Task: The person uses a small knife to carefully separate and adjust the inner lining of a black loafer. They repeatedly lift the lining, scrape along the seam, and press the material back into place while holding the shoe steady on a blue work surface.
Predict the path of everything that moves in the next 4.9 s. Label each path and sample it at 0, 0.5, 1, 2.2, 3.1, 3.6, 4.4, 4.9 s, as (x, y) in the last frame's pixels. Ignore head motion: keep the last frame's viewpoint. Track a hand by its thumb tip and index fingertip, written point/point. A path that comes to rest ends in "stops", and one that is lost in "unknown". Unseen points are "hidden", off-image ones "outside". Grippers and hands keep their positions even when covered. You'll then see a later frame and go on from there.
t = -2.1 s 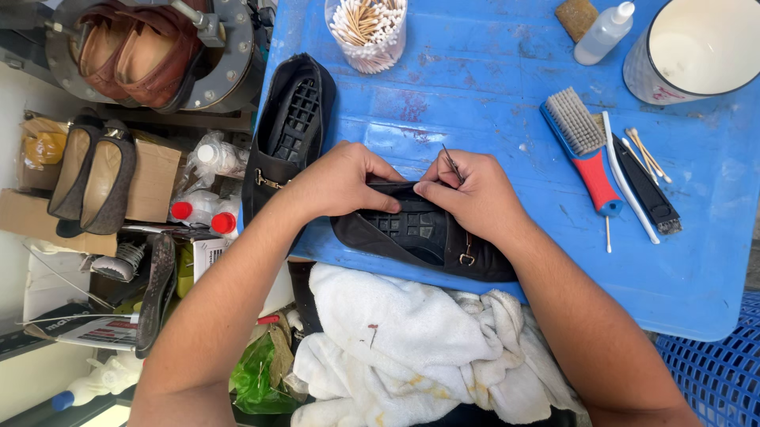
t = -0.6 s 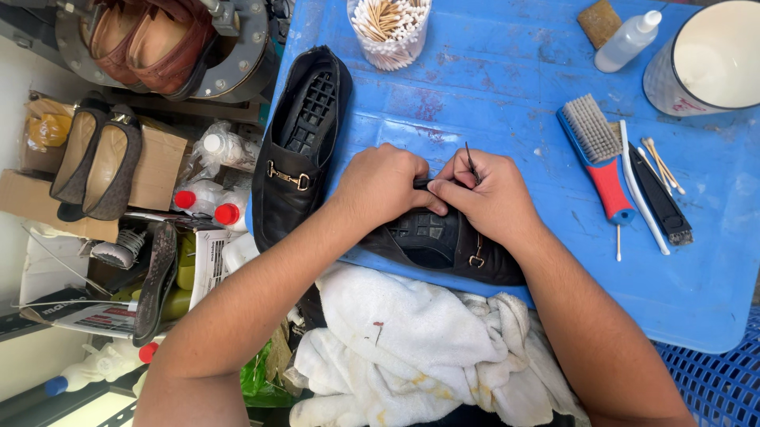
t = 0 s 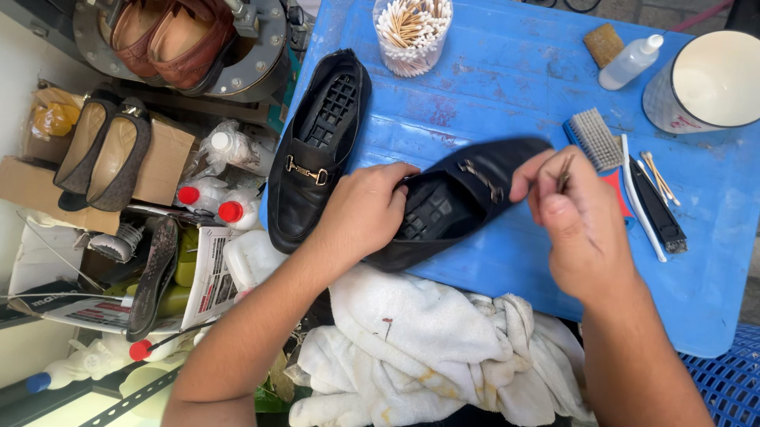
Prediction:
black loafer with gold buckle: (457, 199) (460, 177) (462, 177) (463, 176) (465, 176) stops
small black thread snips: (563, 180) (452, 201) (455, 194) (453, 199) (450, 206) (451, 207) (530, 199) (530, 188)
left hand: (404, 186)/(417, 172) (422, 211)/(417, 179) (423, 213)/(420, 170) (423, 218)/(422, 166) (421, 222)/(422, 160) (421, 222)/(422, 159) (428, 183)/(410, 191) (434, 197)/(422, 167)
right hand: (544, 195)/(546, 204) (464, 221)/(463, 193) (459, 199)/(455, 187) (468, 211)/(455, 197) (471, 222)/(455, 202) (465, 217)/(457, 203) (495, 206)/(524, 190) (484, 210)/(511, 181)

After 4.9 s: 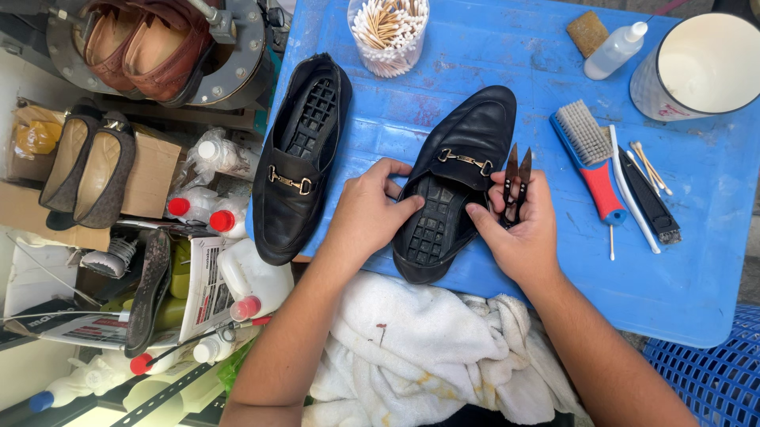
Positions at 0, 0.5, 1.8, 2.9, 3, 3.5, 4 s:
small black thread snips: (515, 187) (514, 184) (511, 188) (526, 189) (525, 189) (518, 191) (456, 201)
left hand: (420, 201)/(407, 171) (415, 204)/(404, 190) (419, 195)/(393, 207) (419, 230)/(420, 177) (416, 229)/(414, 178) (416, 219)/(419, 185) (421, 214)/(397, 179)
right hand: (471, 212)/(496, 181) (469, 211)/(493, 181) (469, 216)/(490, 182) (486, 202)/(504, 183) (487, 202)/(503, 184) (488, 203)/(500, 185) (463, 210)/(461, 200)

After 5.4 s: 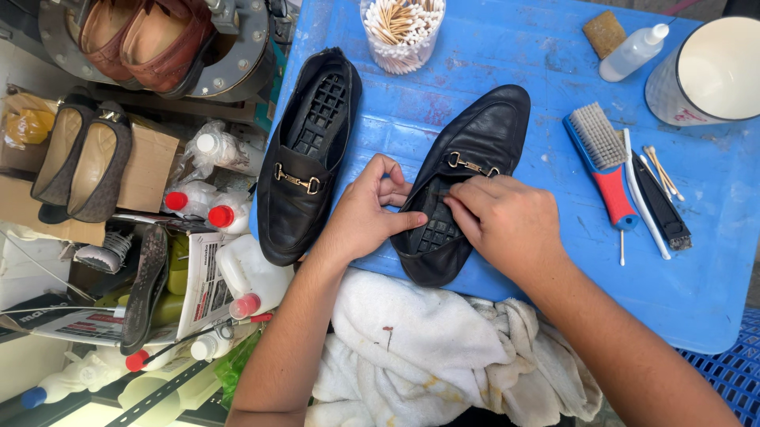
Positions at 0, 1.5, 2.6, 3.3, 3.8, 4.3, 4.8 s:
black loafer with gold buckle: (462, 179) (466, 182) (468, 185) (469, 193) (478, 127) (544, 181) (510, 184)
small black thread snips: (449, 195) (447, 203) (449, 204) (541, 184) (575, 191) (721, 210) (682, 229)
left hand: (425, 220)/(401, 184) (423, 222)/(405, 183) (409, 216)/(393, 201) (435, 209)/(425, 172) (424, 155)/(418, 110) (424, 179)/(456, 120) (434, 150)/(457, 153)
right hand: (450, 203)/(455, 198) (449, 212)/(458, 210) (453, 213)/(462, 212) (538, 186)/(535, 190) (541, 214)/(560, 187) (575, 236)/(662, 199) (563, 243)/(636, 220)

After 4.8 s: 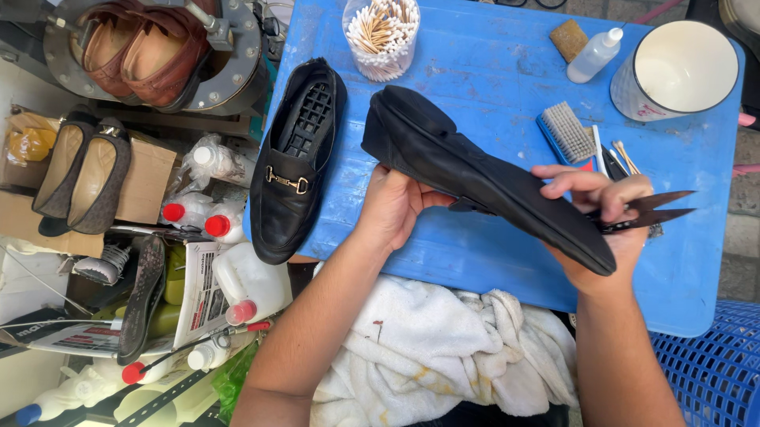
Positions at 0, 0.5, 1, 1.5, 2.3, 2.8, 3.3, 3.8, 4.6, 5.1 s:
black loafer with gold buckle: (487, 178) (512, 186) (506, 203) (480, 196) (476, 197) (477, 197) (475, 199) (478, 199) (507, 164) (554, 175)
small black thread snips: (644, 212) (624, 174) (610, 192) (596, 208) (596, 207) (592, 207) (587, 209) (592, 209) (577, 221) (582, 216)
left hand: (416, 149)/(438, 152) (402, 158)/(413, 152) (421, 211)/(440, 174) (412, 221)/(402, 215) (411, 213)/(415, 198) (415, 200)/(412, 202) (430, 208)/(433, 187) (410, 211)/(431, 177) (413, 209)/(437, 157) (448, 226)/(467, 197)
right hand: (538, 231)/(604, 207) (574, 215)/(554, 176) (605, 217)/(571, 179) (536, 215)/(581, 209) (521, 209)/(576, 208) (522, 210)/(575, 208) (519, 213)/(572, 205) (524, 211)/(577, 205) (519, 242)/(564, 223) (505, 236)/(536, 188)

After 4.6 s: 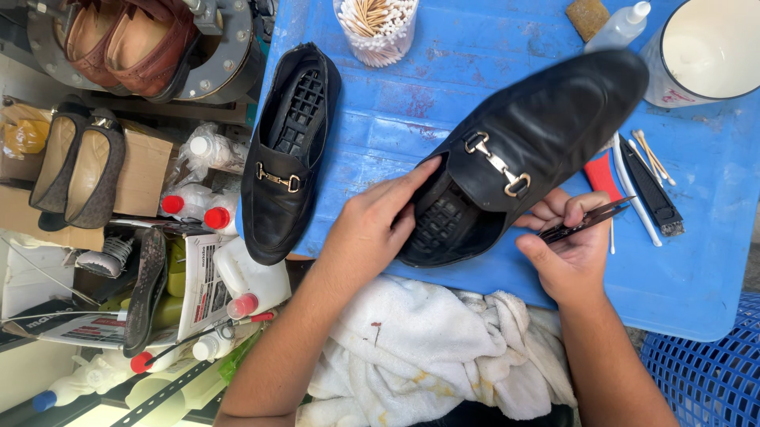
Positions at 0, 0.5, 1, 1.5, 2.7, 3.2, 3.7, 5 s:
black loafer with gold buckle: (511, 160) (561, 173) (551, 174) (547, 173) (455, 159) (484, 189) (490, 197) (495, 200)
small black thread snips: (585, 221) (591, 216) (582, 221) (579, 221) (441, 211) (447, 228) stops
left hand: (411, 209)/(435, 155) (447, 229)/(466, 198) (434, 233)/(434, 221) (434, 235)/(427, 227) (381, 206)/(361, 202) (406, 207)/(392, 187) (410, 209)/(407, 198) (409, 205)/(410, 197)
right hand: (523, 242)/(571, 222) (508, 236)/(542, 185) (507, 235)/(538, 187) (505, 238)/(530, 194) (435, 228)/(426, 185) (434, 238)/(434, 214) (436, 239)/(437, 219) (432, 239)/(437, 221)

